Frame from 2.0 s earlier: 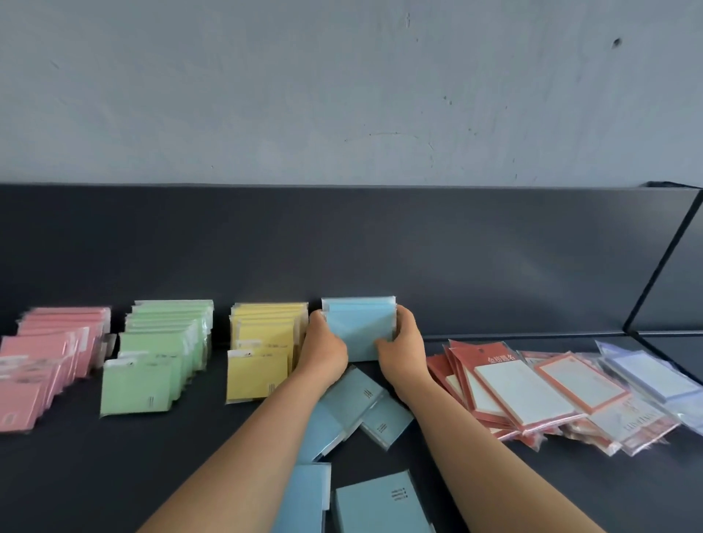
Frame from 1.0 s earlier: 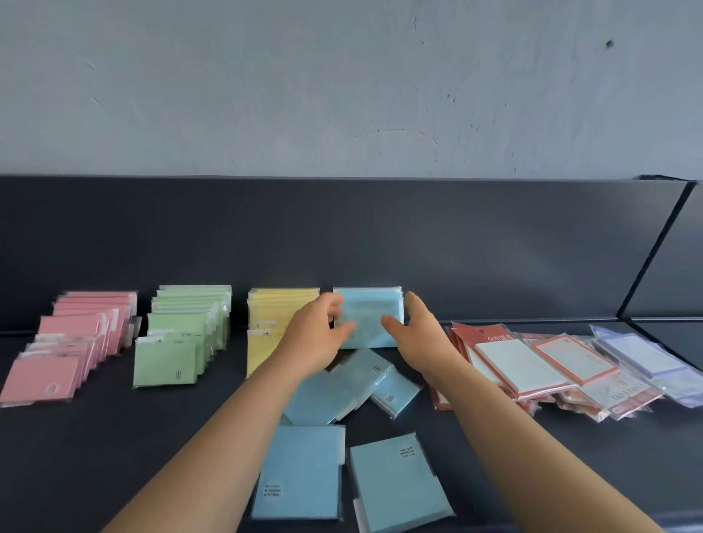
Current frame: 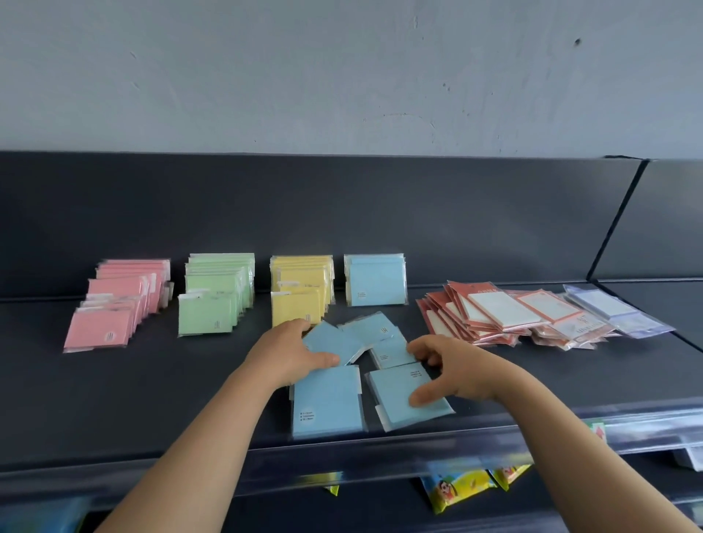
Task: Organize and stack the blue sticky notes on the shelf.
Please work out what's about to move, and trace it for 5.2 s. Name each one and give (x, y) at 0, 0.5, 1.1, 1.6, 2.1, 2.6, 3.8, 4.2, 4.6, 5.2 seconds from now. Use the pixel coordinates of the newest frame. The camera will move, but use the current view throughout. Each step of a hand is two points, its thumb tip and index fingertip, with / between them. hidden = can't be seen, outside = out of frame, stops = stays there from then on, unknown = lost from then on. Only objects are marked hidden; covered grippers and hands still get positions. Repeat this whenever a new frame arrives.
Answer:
large blue sticky note pack: (332, 345) (323, 333) (328, 313) (235, 314) (219, 338) (235, 342) (275, 286) (283, 283) (342, 272) hidden
large blue sticky note pack: (406, 396) (422, 376) (373, 312) (275, 316) (262, 342) (275, 350) (286, 288) (294, 286) (350, 279) hidden
large blue sticky note pack: (327, 401) (327, 401) (327, 401) (327, 401) (330, 399) (330, 382) (317, 300) (322, 300) (366, 296) (379, 293)
left hand: (340, 358)/(316, 328) (317, 328)/(308, 314) (321, 313)/(323, 300) (247, 315)/(246, 303) (230, 339)/(233, 325) (247, 345)/(257, 336) (303, 290)/(293, 283) (305, 290)/(299, 284) (350, 283)/(340, 272) (363, 285)/(347, 262)
right hand: (407, 399)/(403, 351) (427, 364)/(426, 361) (377, 323)/(380, 320) (365, 334)/(358, 328) (326, 405)/(324, 364) (332, 383)/(328, 352) (372, 328)/(398, 296) (393, 295)/(393, 268) (411, 288)/(400, 280) (393, 304)/(393, 291)

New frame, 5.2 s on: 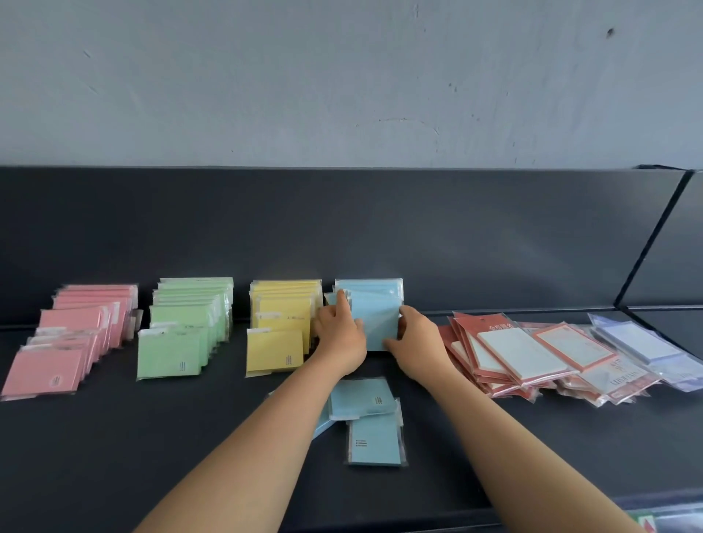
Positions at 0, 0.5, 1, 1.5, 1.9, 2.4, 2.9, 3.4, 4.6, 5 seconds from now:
small blue sticky note pack: (323, 419) (323, 419) (323, 419) (323, 419) (323, 419) (323, 419) (323, 419) (323, 419) (299, 413) (307, 424)
small blue sticky note pack: (361, 398) (361, 398) (361, 398) (361, 398) (361, 398) (361, 398) (361, 398) (361, 398) (386, 379) (397, 417)
small yellow sticky note packs: (275, 351) (275, 351) (275, 351) (275, 351) (275, 351) (275, 351) (282, 342) (278, 334) stops
left hand: (355, 317)/(338, 288) (354, 332)/(347, 288) (360, 329)/(342, 299) (361, 343)/(336, 290) (361, 340)/(338, 293) (297, 339)/(267, 300) (275, 359)/(260, 338) (271, 353)/(253, 326) (308, 402)/(297, 377) (307, 396)/(310, 387)
right hand: (389, 340)/(390, 323) (398, 340)/(393, 326) (387, 337)/(383, 303) (385, 343)/(386, 310) (381, 344)/(389, 307) (353, 330)/(360, 294) (297, 359)/(311, 325) (296, 350)/(312, 325) (392, 378)/(399, 356) (406, 390)/(409, 398)

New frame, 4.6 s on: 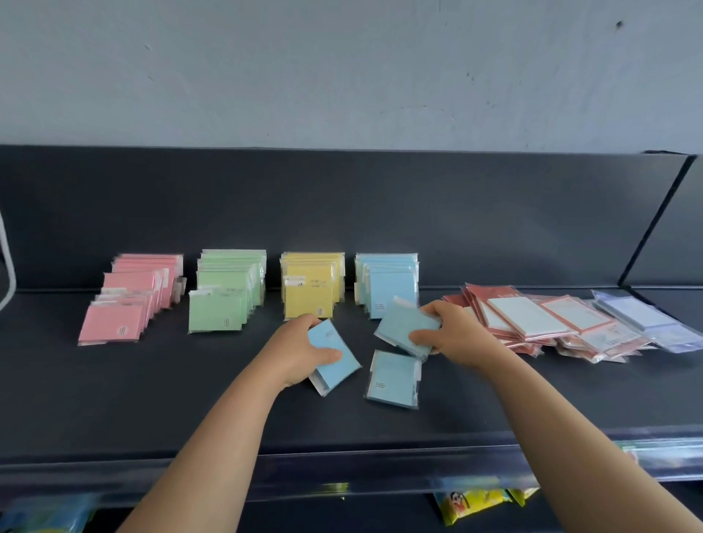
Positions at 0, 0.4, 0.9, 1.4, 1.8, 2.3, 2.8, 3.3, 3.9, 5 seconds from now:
small blue sticky note pack: (332, 356) (340, 361) (365, 387) (344, 368) (348, 349) (386, 353) (397, 349) (399, 311) (396, 308) (403, 304)
small blue sticky note pack: (408, 327) (416, 352) (413, 369) (425, 340) (427, 333) (396, 370) (399, 336) (399, 296) (392, 295) hidden
small blue sticky note pack: (393, 379) (393, 379) (391, 374) (403, 366) (403, 354) (366, 378) (396, 332) (397, 292) (393, 287) hidden
left hand: (338, 351)/(327, 332) (338, 344)/(340, 338) (358, 374)/(359, 363) (330, 350)/(334, 339) (338, 350)/(326, 317) (376, 341)/(388, 337) (382, 362)/(363, 307) (388, 312)/(380, 292) (386, 316)/(374, 298) (486, 311)/(483, 320)
right hand: (410, 334)/(416, 317) (423, 343)/(425, 350) (425, 368)/(415, 368) (426, 334)/(418, 337) (428, 339)/(418, 333) (392, 352)/(390, 331) (398, 363)/(410, 306) (415, 317)/(412, 297) (403, 324)/(406, 296) (533, 314)/(542, 327)

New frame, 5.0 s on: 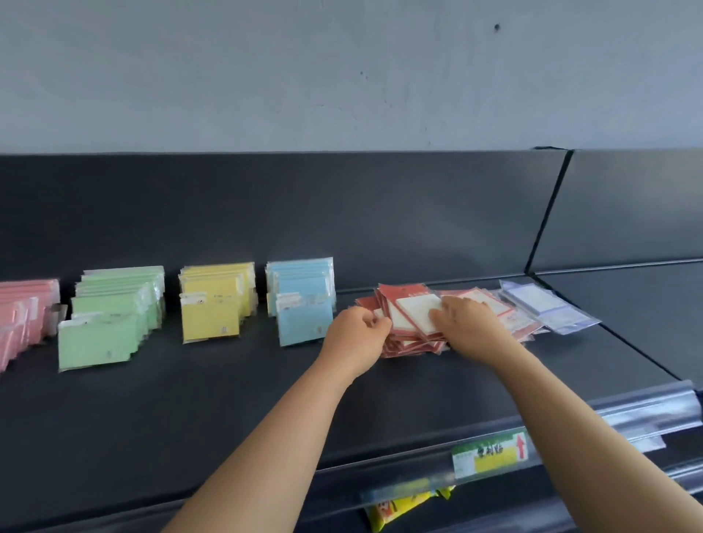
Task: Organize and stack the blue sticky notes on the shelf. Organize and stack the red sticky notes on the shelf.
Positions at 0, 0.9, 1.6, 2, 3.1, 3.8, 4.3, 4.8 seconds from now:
bunch of red sticky note packs: (415, 311) (401, 346) (399, 356) (333, 362) (297, 369) (268, 372) (281, 364) (230, 366)
red sticky note pack: hidden (438, 318) (438, 318) (415, 324) (345, 363) (318, 369) (322, 363) (250, 363)
red sticky note pack: hidden hidden hidden (387, 325) (401, 329) (397, 336) (387, 337) (303, 356)
red sticky note pack: hidden hidden hidden hidden hidden (360, 338) (372, 344) (384, 351)
left hand: (387, 315)/(384, 324) (401, 359)/(385, 329) (397, 375)/(361, 323) (334, 374)/(308, 355) (333, 371)/(302, 356) (305, 374)/(273, 362) (325, 353)/(287, 348) (285, 362)/(235, 356)
right hand: (436, 312)/(446, 324) (428, 354)/(429, 316) (422, 370)/(413, 332) (415, 364)/(414, 328) (398, 348)/(408, 312) (387, 342)/(441, 316) (384, 353)/(381, 346) (393, 362)/(387, 354)

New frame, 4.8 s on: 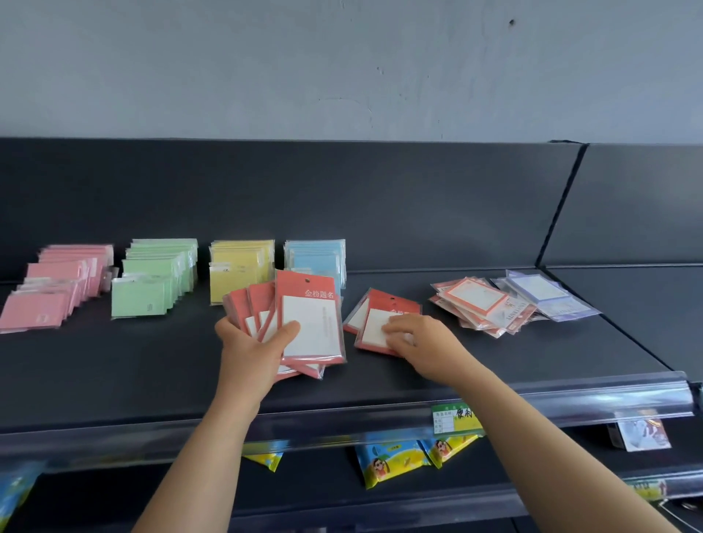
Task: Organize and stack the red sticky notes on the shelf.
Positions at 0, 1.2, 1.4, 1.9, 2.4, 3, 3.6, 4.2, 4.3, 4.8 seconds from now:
bunch of red sticky note packs: (247, 319) (271, 316) (284, 318) (368, 309) (378, 313) (394, 272) (388, 255) stops
red sticky note pack: (265, 319) (286, 305) (299, 304) hidden hidden hidden hidden hidden hidden hidden
red sticky note pack: (386, 323) (362, 333) (358, 334) (386, 327) (382, 327) (396, 283) (389, 264) stops
left hand: (294, 320)/(252, 312) (318, 321)/(277, 306) (334, 332)/(290, 303) (372, 336)/(353, 287) (377, 340)/(349, 286) (387, 291)/(376, 260) (390, 263)/(368, 245) (379, 280)/(367, 255) (377, 280)/(366, 255) (384, 274)/(361, 258)
right hand: (390, 330)/(387, 325) (360, 334)/(367, 308) (353, 334)/(350, 320) (385, 338)/(391, 288) (379, 338)/(389, 296) (400, 293)/(401, 262) (389, 261)/(398, 246) (397, 270)/(403, 257) (399, 272)/(404, 259) (390, 275)/(419, 245)

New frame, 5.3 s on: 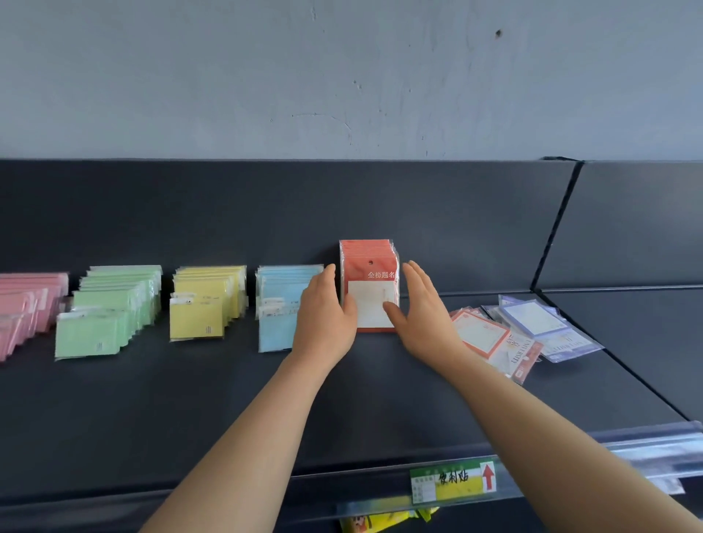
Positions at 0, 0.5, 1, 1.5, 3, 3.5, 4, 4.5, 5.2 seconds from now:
orange-bordered University note pack: (489, 340) (476, 336) (447, 347) (408, 347) (411, 354) (418, 360) (424, 347) (382, 349) (357, 336)
orange-bordered University note pack: hidden hidden (494, 343) (480, 342) (482, 344) (493, 327) (458, 331) (413, 349) (367, 339)
orange-bordered University note pack: hidden hidden hidden hidden hidden (528, 383) (528, 383) (511, 361) (420, 346)
left hand: (348, 291)/(330, 261) (443, 331)/(425, 310) (432, 340)/(414, 330) (384, 337)/(370, 330) (398, 364)/(386, 348) (402, 367)/(390, 348) (454, 352)/(423, 338) (403, 368)/(383, 344) (394, 352)/(368, 337)
right hand: (388, 298)/(399, 260) (485, 347)/(496, 338) (510, 340)/(498, 325) (479, 356)/(493, 326) (487, 364)/(484, 347) (497, 363)/(500, 324) (484, 345)/(480, 332) (502, 361)/(513, 349) (482, 363)/(483, 371)

